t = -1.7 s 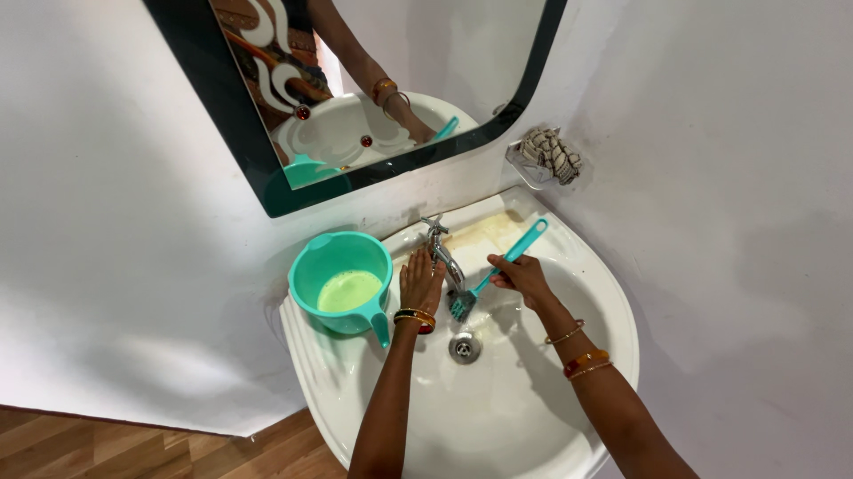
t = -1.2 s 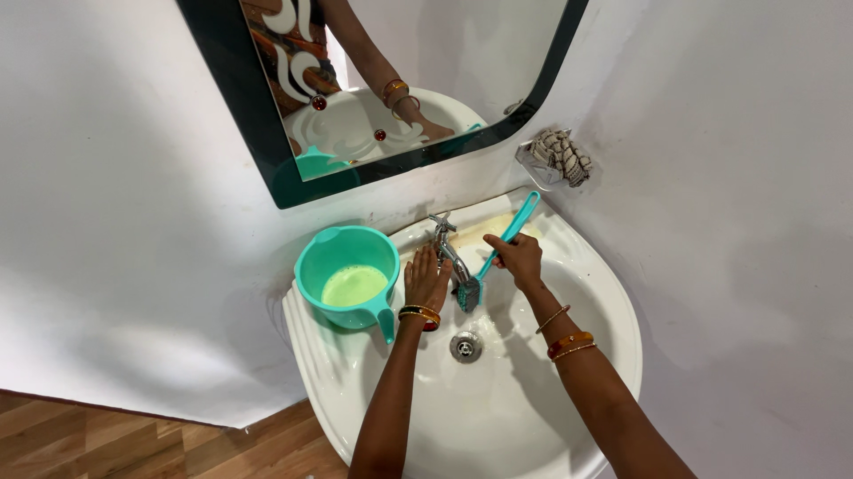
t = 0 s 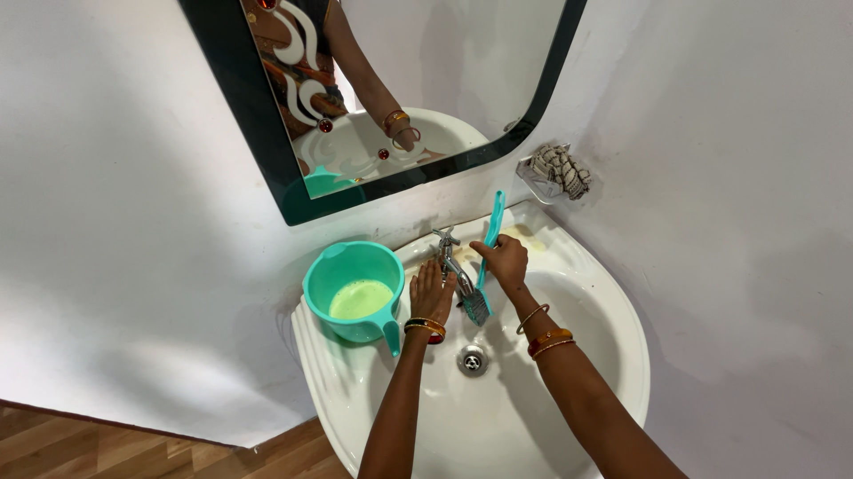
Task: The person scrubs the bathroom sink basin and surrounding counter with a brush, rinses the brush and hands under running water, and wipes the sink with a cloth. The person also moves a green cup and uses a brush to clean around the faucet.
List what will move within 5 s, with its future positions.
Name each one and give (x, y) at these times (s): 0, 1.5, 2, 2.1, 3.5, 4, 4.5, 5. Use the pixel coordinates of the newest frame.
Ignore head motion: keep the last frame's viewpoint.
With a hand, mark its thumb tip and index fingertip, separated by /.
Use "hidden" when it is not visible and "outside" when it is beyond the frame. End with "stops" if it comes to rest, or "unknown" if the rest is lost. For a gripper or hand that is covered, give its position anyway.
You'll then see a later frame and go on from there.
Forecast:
teal long-handled scrub brush: (488, 257) (487, 275) (493, 270) (494, 270) (518, 270) (518, 252) (530, 255) (498, 255)
right hand: (472, 245)/(490, 257) (484, 273)/(482, 273) (484, 265)/(489, 269) (487, 265)/(493, 270) (513, 271)/(511, 264) (515, 255)/(514, 250) (516, 249)/(520, 253) (501, 256)/(506, 252)

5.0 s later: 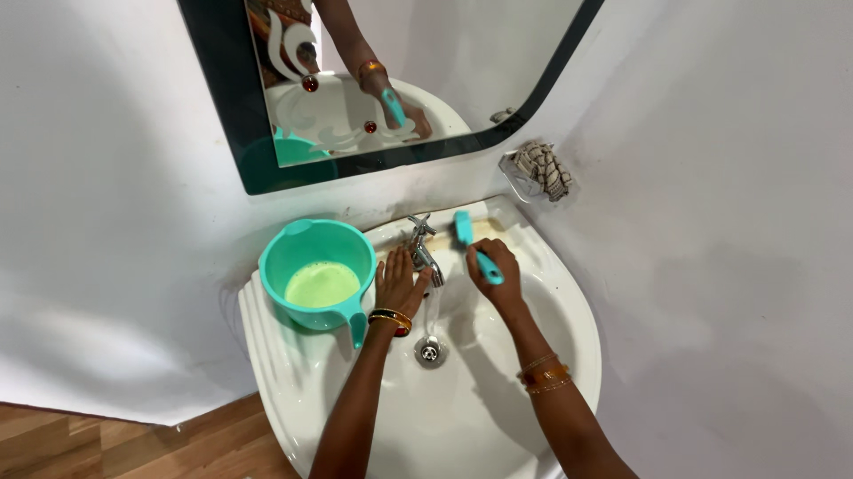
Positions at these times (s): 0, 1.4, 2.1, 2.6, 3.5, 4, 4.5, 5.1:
teal long-handled scrub brush: (476, 251) (513, 268) (478, 283) (485, 270) (489, 258) (511, 245) (493, 247) (490, 251)
right hand: (479, 253)/(484, 249) (503, 273)/(506, 266) (474, 268)/(470, 279) (485, 255)/(479, 263) (486, 253)/(478, 251) (504, 250)/(500, 247) (484, 245)/(488, 248) (472, 259)/(478, 260)

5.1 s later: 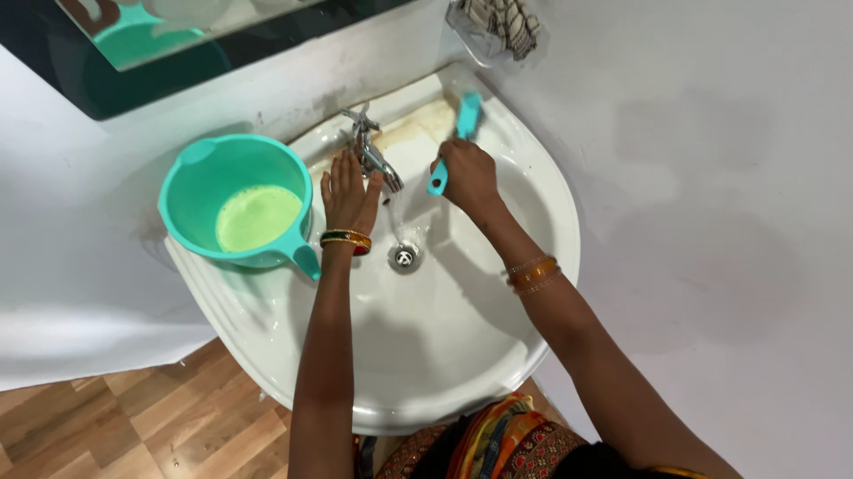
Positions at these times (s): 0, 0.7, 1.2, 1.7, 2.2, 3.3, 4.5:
teal long-handled scrub brush: (453, 146) (466, 159) (467, 202) (458, 182) (495, 170) (469, 180) (461, 274)
left hand: (378, 174)/(348, 152) (375, 175)/(351, 154) (372, 178)/(351, 155) (378, 192)/(375, 176) (413, 207)/(413, 204) (400, 111)/(388, 97) (414, 211)/(411, 202)
right hand: (432, 159)/(439, 159) (446, 169)/(448, 165) (481, 174)/(462, 191) (482, 147)/(455, 168) (505, 131)/(487, 153) (468, 153)/(461, 175) (433, 266)/(413, 250)

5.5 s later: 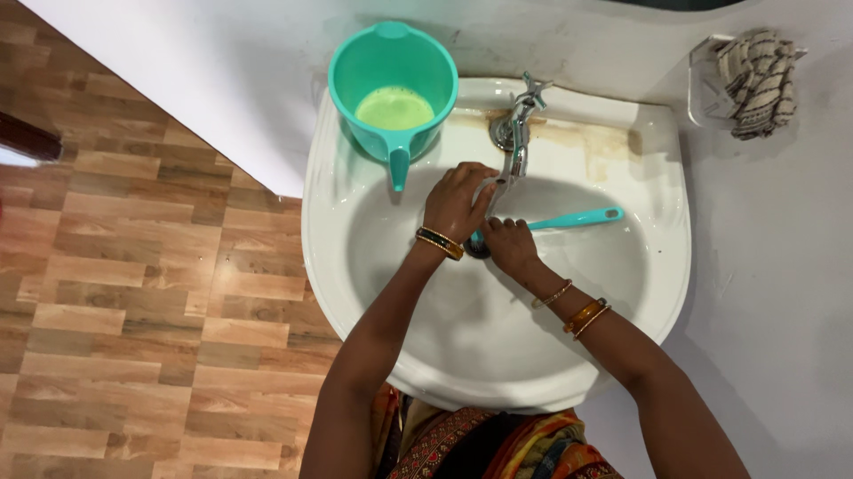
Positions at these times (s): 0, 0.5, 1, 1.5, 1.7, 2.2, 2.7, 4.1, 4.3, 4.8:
teal long-handled scrub brush: (546, 224) (485, 254) (509, 246) (518, 263) (536, 253) (575, 281) (587, 292) (449, 274) (450, 253) (531, 247)
left hand: (491, 188)/(495, 176) (490, 178)/(494, 166) (492, 176)/(496, 167) (494, 178)/(498, 170) (493, 178)/(495, 170) (497, 182)/(499, 174) (496, 186)/(498, 180) (508, 188)/(513, 181) (509, 194)/(514, 188) (491, 207)/(494, 184)
right hand: (498, 244)/(488, 224) (432, 257)/(434, 241) (451, 261)/(453, 251) (483, 228)/(489, 217) (472, 243)/(475, 228) (522, 325)/(504, 307) (538, 350)/(515, 333) (408, 297)/(397, 280) (410, 269)/(402, 249) (479, 264)/(483, 241)

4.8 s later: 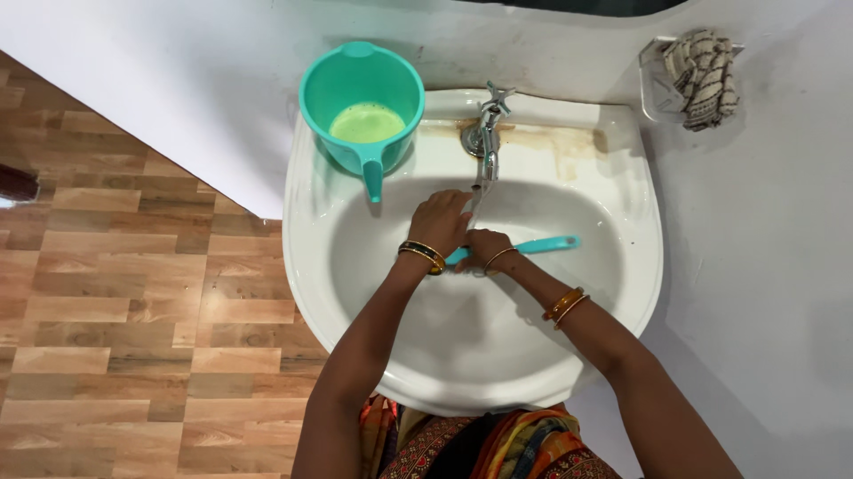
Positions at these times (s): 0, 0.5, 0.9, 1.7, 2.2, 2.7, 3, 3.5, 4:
teal long-handled scrub brush: (513, 249) (493, 257) (601, 225) (602, 239) (509, 253) (543, 292) (520, 263) (507, 239) (524, 300)
right hand: (464, 270)/(467, 247) (431, 282)/(438, 264) (546, 261)/(562, 253) (559, 252)/(559, 241) (455, 259)/(456, 237) (514, 343)/(501, 332) (467, 268)/(457, 243) (457, 258)/(454, 238) (488, 342)/(461, 322)

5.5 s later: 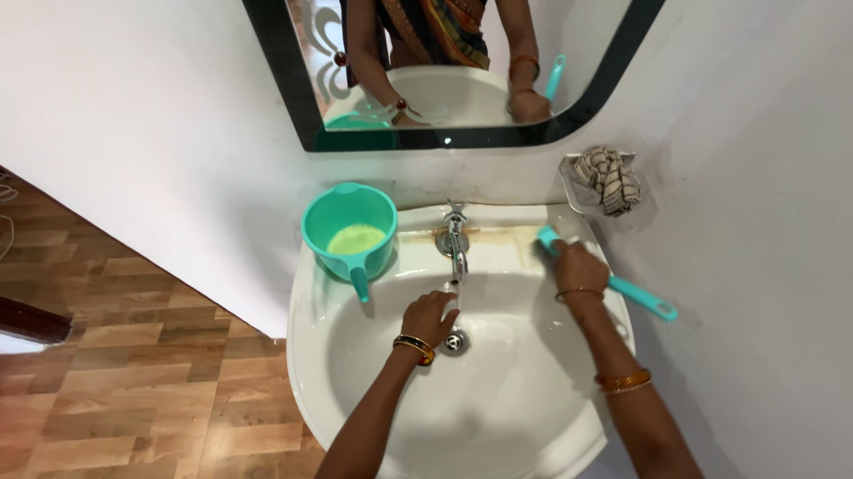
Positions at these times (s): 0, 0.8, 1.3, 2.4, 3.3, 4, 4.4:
teal long-handled scrub brush: (606, 279) (534, 256) (525, 257) (554, 274) (500, 343) (467, 356) (451, 355)
left hand: (454, 313)/(453, 298) (460, 320)/(460, 301) (462, 324)/(460, 300) (463, 328)/(459, 291) (456, 321)/(451, 299) (447, 295)/(452, 294) (447, 293)/(454, 293)
right hand: (549, 254)/(557, 253) (492, 240)/(490, 240) (484, 247)/(484, 244) (511, 260)/(510, 260) (468, 316)/(479, 286) (462, 304)/(473, 301) (460, 297)/(470, 291)

